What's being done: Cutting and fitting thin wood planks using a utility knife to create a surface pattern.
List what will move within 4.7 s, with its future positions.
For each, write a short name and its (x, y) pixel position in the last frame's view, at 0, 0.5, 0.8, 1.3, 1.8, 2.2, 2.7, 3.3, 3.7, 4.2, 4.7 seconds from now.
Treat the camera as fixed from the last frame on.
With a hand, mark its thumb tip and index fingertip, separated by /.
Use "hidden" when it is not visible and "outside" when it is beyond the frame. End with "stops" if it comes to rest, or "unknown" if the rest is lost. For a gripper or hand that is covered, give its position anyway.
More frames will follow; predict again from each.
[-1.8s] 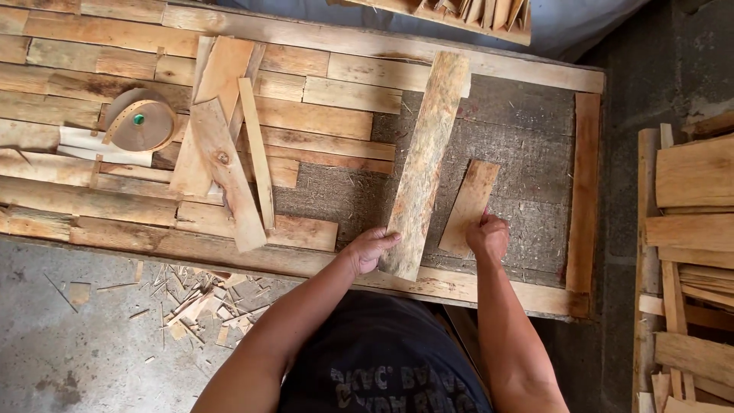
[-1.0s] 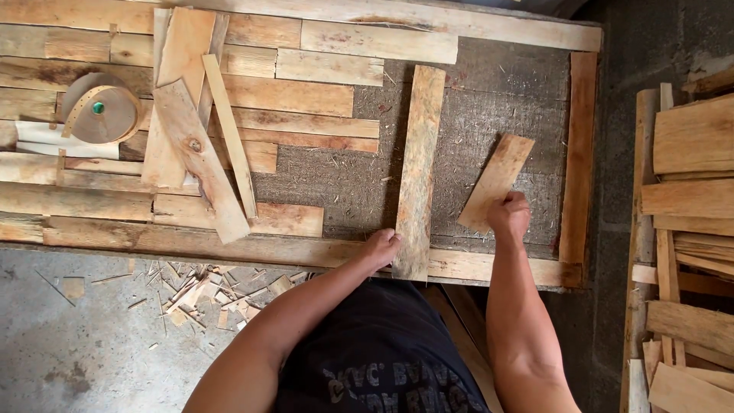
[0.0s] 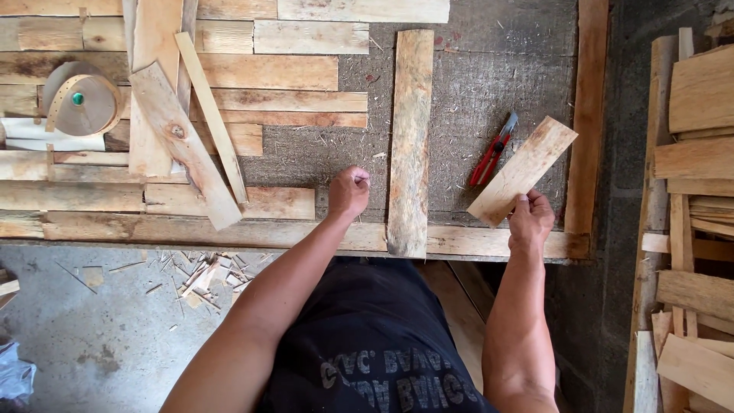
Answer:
long mottled wood plank: (411, 143) (409, 142) (408, 144) (409, 141) (409, 141) (409, 138) (408, 136) (409, 138) (411, 141) (413, 147) (425, 134)
red utility knife: (493, 150) (493, 150) (493, 150) (493, 143) (435, 174) (427, 176) (427, 183) (426, 191) (446, 214) (448, 208) (453, 210)
left hand: (366, 182)/(369, 180) (396, 189)/(399, 175) (412, 208)/(419, 163) (414, 207)/(420, 162) (398, 184)/(420, 163) (395, 183)/(418, 162) (397, 184)/(418, 161) (395, 182)/(418, 160) (404, 200)/(421, 164) (400, 188)/(390, 182) (405, 190)/(398, 188)
right hand: (521, 194)/(521, 190) (533, 185)/(529, 174) (533, 158)/(550, 150) (478, 159)/(507, 138) (440, 201)/(448, 164) (430, 203)/(438, 167) (436, 215)/(438, 176) (437, 218)/(437, 179) (453, 234)/(453, 206) (434, 221)/(444, 222) (434, 226)/(445, 226)

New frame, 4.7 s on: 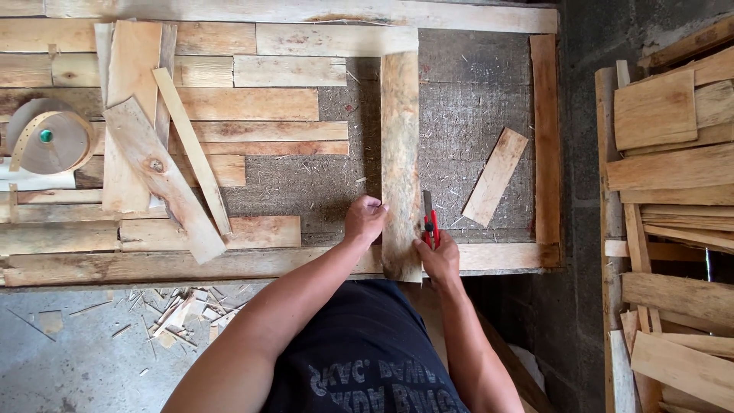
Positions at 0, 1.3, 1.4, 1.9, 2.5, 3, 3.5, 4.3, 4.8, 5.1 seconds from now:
long mottled wood plank: (400, 155) (365, 181) (374, 172) (374, 133) (399, 140) (404, 148) (399, 145) (401, 158) (406, 155) (414, 151)
short pale wood plank: (495, 177) (495, 177) (495, 177) (495, 177) (495, 177) (490, 175) (487, 170) (481, 186) (494, 187) (495, 189)
red utility knife: (431, 225) (490, 158) (501, 173) (402, 199) (392, 206) stops
left hand: (386, 208)/(379, 207) (249, 195)/(247, 188) (248, 195)/(244, 188) (256, 182)/(254, 176) (285, 177)/(285, 169) (290, 175)/(291, 167) (290, 176)/(290, 169) (293, 187)/(294, 181) stops
right hand: (416, 241)/(425, 240) (484, 160)/(489, 161) (489, 176)/(490, 180) (405, 214)/(416, 200) (393, 217)/(404, 201) (457, 199)/(491, 187) (461, 206)/(501, 186) (483, 206)/(488, 203) (490, 209)/(488, 208) (490, 205)/(482, 209)

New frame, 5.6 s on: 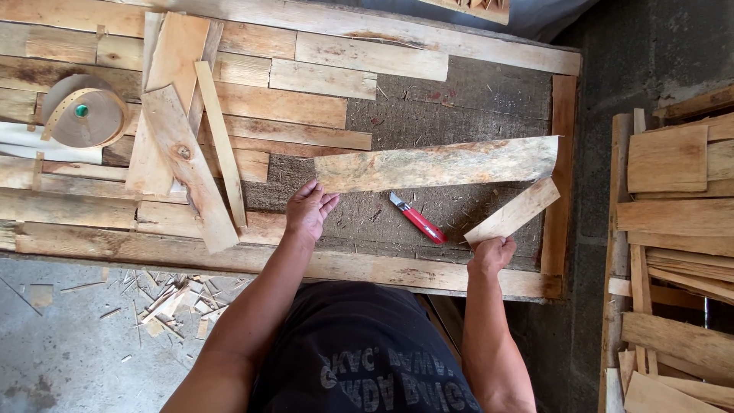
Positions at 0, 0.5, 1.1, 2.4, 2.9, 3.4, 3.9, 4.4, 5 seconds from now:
long mottled wood plank: (436, 165) (436, 162) (434, 149) (437, 155) (441, 137) (480, 114) (516, 91) (532, 91) (530, 91)
short pale wood plank: (513, 212) (500, 213) (498, 212) (489, 215) stops
left hand: (320, 185)/(320, 179) (323, 181)/(324, 174) (330, 176)/(331, 169) (325, 158)/(327, 152) (333, 144)/(335, 138) (374, 125)/(375, 120) (428, 94)/(429, 90) (446, 92)/(447, 89) (438, 93)/(438, 91)
right hand: (504, 235)/(504, 231) (487, 235)/(496, 229) (483, 234)/(505, 227) (441, 178)/(450, 139) (464, 150)/(453, 120) (493, 127)/(493, 95) (537, 108)/(524, 78) (545, 110)/(540, 82) (543, 107)/(540, 85)

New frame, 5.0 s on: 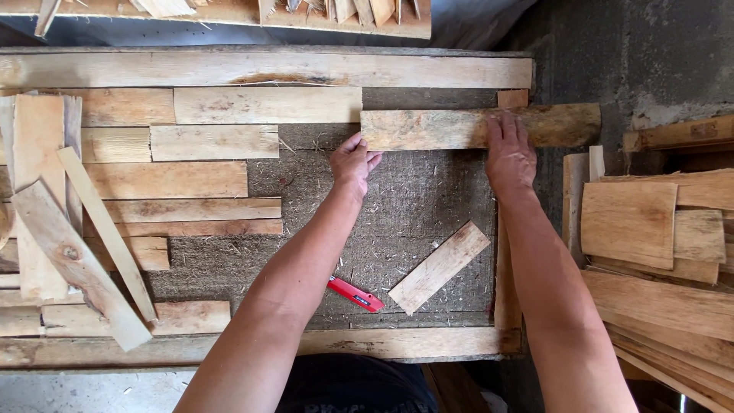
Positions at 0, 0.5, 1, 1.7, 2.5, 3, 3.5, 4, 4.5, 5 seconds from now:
long mottled wood plank: (478, 128) (489, 126) (490, 127) (500, 121) (491, 121) (470, 121) (337, 154) (393, 109) (357, 139) (376, 133)
left hand: (365, 140)/(367, 133) (363, 139)/(365, 132) (357, 136)/(358, 127) (348, 141)/(356, 124) (346, 145)/(359, 121) (342, 137)/(341, 115) (338, 190)/(356, 179) (365, 210)/(333, 149) (374, 171)/(377, 113) (394, 161)/(401, 105)
right hand: (497, 145)/(493, 117) (504, 142)/(508, 113) (495, 152)/(501, 95) (506, 146)/(501, 94) (498, 148)/(493, 98) (489, 147)/(487, 96) (380, 229)/(389, 171) (362, 235)/(367, 191) (508, 141)/(513, 130) (494, 131)/(503, 119)

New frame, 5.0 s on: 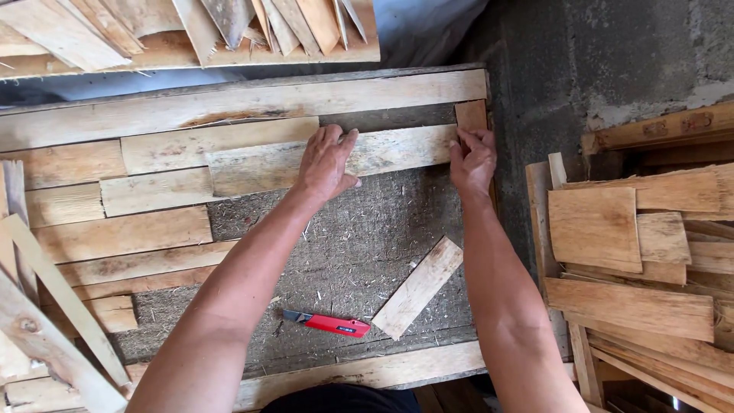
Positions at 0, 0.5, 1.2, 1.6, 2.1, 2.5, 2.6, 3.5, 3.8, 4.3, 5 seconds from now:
red utility knife: (327, 324) (327, 324) (327, 324) (327, 324) (327, 324) (327, 324) (327, 324) (340, 214) (326, 167) stops
left hand: (355, 187)/(353, 130) (357, 186)/(353, 130) (357, 183)/(344, 127) (318, 182)/(308, 150) (318, 185)/(305, 152) (314, 186)/(304, 153) (313, 184)/(302, 151) (306, 180)/(301, 149) (298, 177)/(302, 161) (296, 181)/(298, 181) (313, 179)/(306, 143)
right hand: (452, 143)/(459, 130) (451, 145)/(455, 132) (452, 146)/(455, 134) (449, 147)/(453, 134) (449, 149)/(452, 137) (374, 224)/(370, 222) (331, 290)/(330, 283) (324, 232)/(333, 206) (313, 182)/(317, 156) (318, 181)/(325, 157) (314, 187)/(317, 158)

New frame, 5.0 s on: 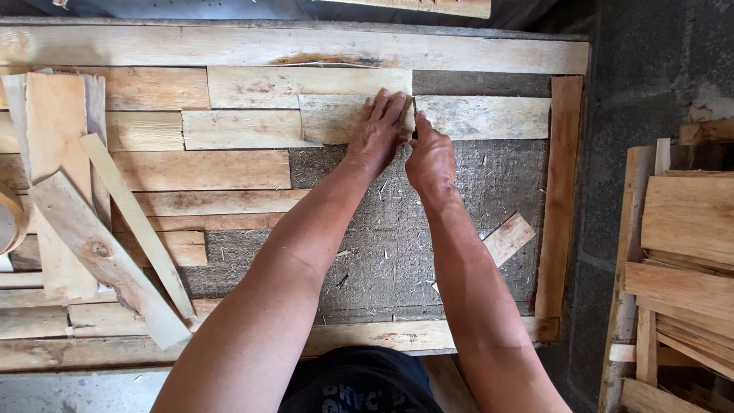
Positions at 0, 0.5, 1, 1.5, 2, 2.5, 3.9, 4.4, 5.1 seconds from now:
red utility knife: (415, 127) (418, 141) (418, 147) (417, 159) (419, 169) (419, 130) (420, 119) (420, 136) (421, 192)
left hand: (408, 138)/(407, 100) (397, 131)/(410, 103) (381, 124)/(406, 106) (399, 131)/(402, 103) (407, 132)/(401, 98) (389, 126)/(401, 107) (398, 121)/(405, 90) (393, 122)/(408, 98) (397, 117)/(401, 93)
right hand: (416, 146)/(422, 115) (424, 155)/(425, 128) (421, 164)/(424, 137) (426, 174)/(425, 146) (427, 188)/(426, 159) (430, 147)/(428, 118) (416, 136)/(419, 107) (422, 145)/(421, 117) (424, 202)/(428, 177)

